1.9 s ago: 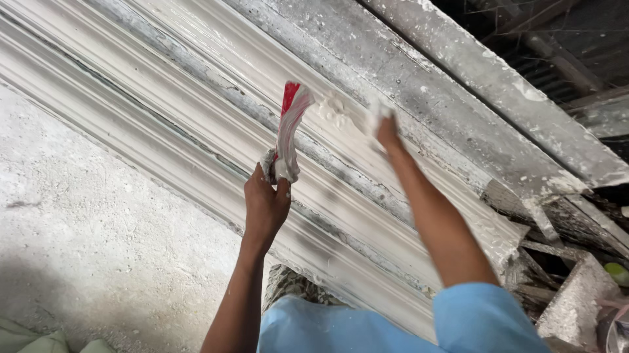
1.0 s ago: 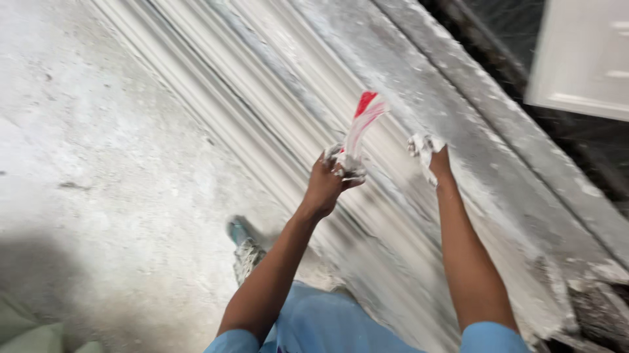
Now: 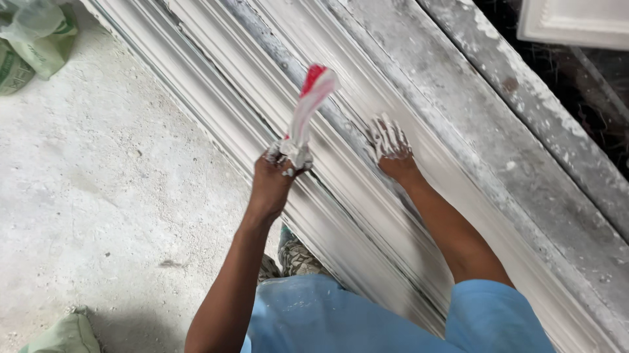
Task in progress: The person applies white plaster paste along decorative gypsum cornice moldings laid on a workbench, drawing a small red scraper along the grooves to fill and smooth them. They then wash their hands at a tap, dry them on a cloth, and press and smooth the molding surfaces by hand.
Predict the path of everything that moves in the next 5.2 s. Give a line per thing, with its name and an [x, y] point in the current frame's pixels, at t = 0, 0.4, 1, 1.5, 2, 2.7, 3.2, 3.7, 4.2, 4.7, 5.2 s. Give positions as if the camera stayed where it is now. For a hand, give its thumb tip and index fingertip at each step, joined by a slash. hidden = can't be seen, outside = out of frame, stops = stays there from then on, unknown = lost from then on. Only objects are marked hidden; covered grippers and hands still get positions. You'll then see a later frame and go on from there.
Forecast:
small red plastic scraper: [306, 111] [220, 42] outside outside outside outside outside outside outside outside [302, 36]
left hand: [297, 154]/[298, 141] [218, 85]/[221, 73] [139, 9]/[145, 1] outside outside outside outside outside [228, 13]/outside [253, 37]/[248, 21] [289, 74]/[285, 49]
right hand: [364, 142]/[370, 120] [291, 52]/[284, 33] outside outside outside outside outside outside outside [259, 15]/outside [296, 61]/[328, 21]

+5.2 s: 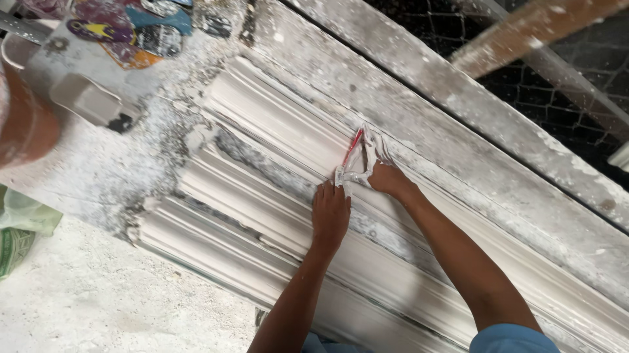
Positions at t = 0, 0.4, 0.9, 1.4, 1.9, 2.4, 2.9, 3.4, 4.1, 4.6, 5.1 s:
small red plastic scraper: [349, 154] [402, 188] [484, 234] [562, 278] [628, 319] outside outside outside outside outside [624, 333]
left hand: [348, 198]/[339, 176] [400, 228]/[390, 217] [481, 273]/[471, 263] [560, 315]/[551, 306] [620, 350]/[612, 341] outside outside outside outside outside outside/[616, 339]
right hand: [347, 177]/[369, 128] [402, 205]/[420, 159] [481, 253]/[504, 208] [555, 295]/[580, 255] [624, 336]/outside outside outside outside outside outside outside

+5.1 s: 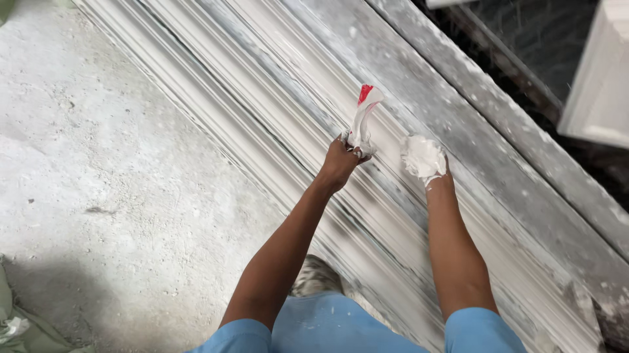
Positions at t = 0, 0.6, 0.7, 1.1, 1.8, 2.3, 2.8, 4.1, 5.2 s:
small red plastic scraper: [363, 118] outside outside outside outside outside outside outside outside
left hand: [366, 147]/[365, 135] [241, 21]/[242, 10] outside outside outside outside outside outside outside
right hand: [411, 146]/[408, 143] [308, 51]/[307, 50] [288, 33]/[289, 32] outside outside outside outside outside outside

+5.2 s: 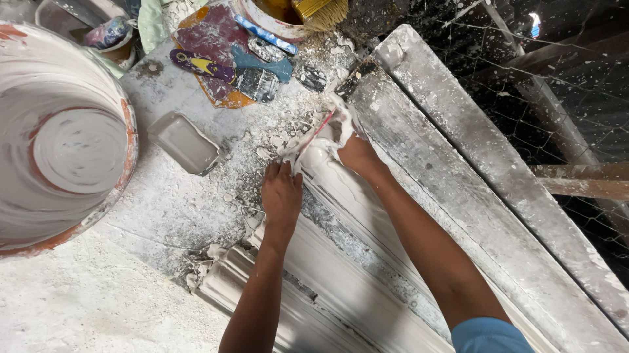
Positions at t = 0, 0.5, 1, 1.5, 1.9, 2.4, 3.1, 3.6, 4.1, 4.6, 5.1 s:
small red plastic scraper: [313, 137] [313, 136] [345, 168] [379, 197] [418, 233] [480, 295] outside outside outside outside outside
left hand: [298, 174]/[289, 167] [301, 177]/[290, 167] [337, 214]/[327, 199] [369, 245]/[363, 229] [409, 275]/[404, 263] [473, 336]/[468, 326] outside outside outside outside outside
right hand: [324, 141]/[339, 108] [331, 145]/[340, 112] [351, 184]/[372, 141] [383, 211]/[397, 174] [421, 250]/[432, 224] [483, 307]/[495, 279] outside/[579, 349] outside outside outside outside

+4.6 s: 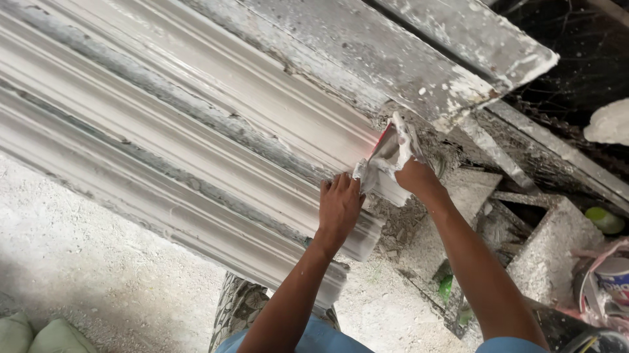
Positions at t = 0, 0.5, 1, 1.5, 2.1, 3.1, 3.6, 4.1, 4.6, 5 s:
small red plastic scraper: [376, 147] [417, 180] [457, 216] [389, 164] [251, 195] outside outside outside outside outside
left hand: [363, 196]/[357, 181] [393, 221]/[396, 205] [438, 242]/[437, 233] [360, 217]/[365, 175] [244, 243]/[242, 214] outside outside outside outside outside
right hand: [394, 167]/[403, 131] [425, 177]/[410, 170] [436, 200]/[427, 195] [454, 177]/[454, 176] [351, 176]/[348, 182] [7, 143]/outside outside outside outside outside

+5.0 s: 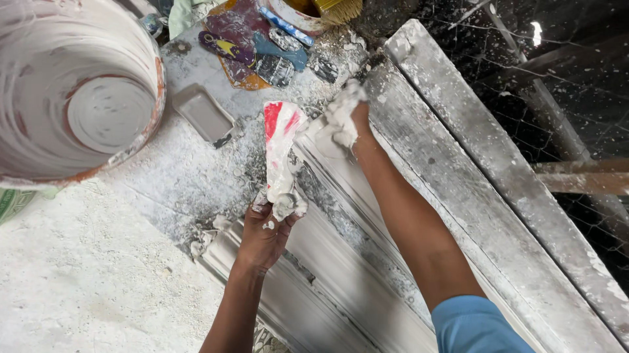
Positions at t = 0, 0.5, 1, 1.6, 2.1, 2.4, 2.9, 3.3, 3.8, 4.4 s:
small red plastic scraper: [279, 149] [306, 117] [330, 129] [328, 131] [324, 131] [320, 132] [356, 173] [397, 213] [465, 294] outside
left hand: [280, 208]/[283, 191] [294, 169]/[291, 156] [308, 161]/[303, 149] [306, 166]/[300, 158] [306, 166]/[296, 157] [306, 168]/[295, 156] [341, 215]/[335, 205] [378, 258]/[376, 243] [455, 335]/[451, 325] outside
right hand: [350, 76]/[343, 86] [351, 97]/[347, 105] [338, 138]/[356, 111] [335, 139]/[351, 113] [330, 135]/[345, 107] [331, 140]/[346, 122] [360, 183]/[381, 155] [394, 231]/[419, 192] [468, 300]/[480, 270] outside

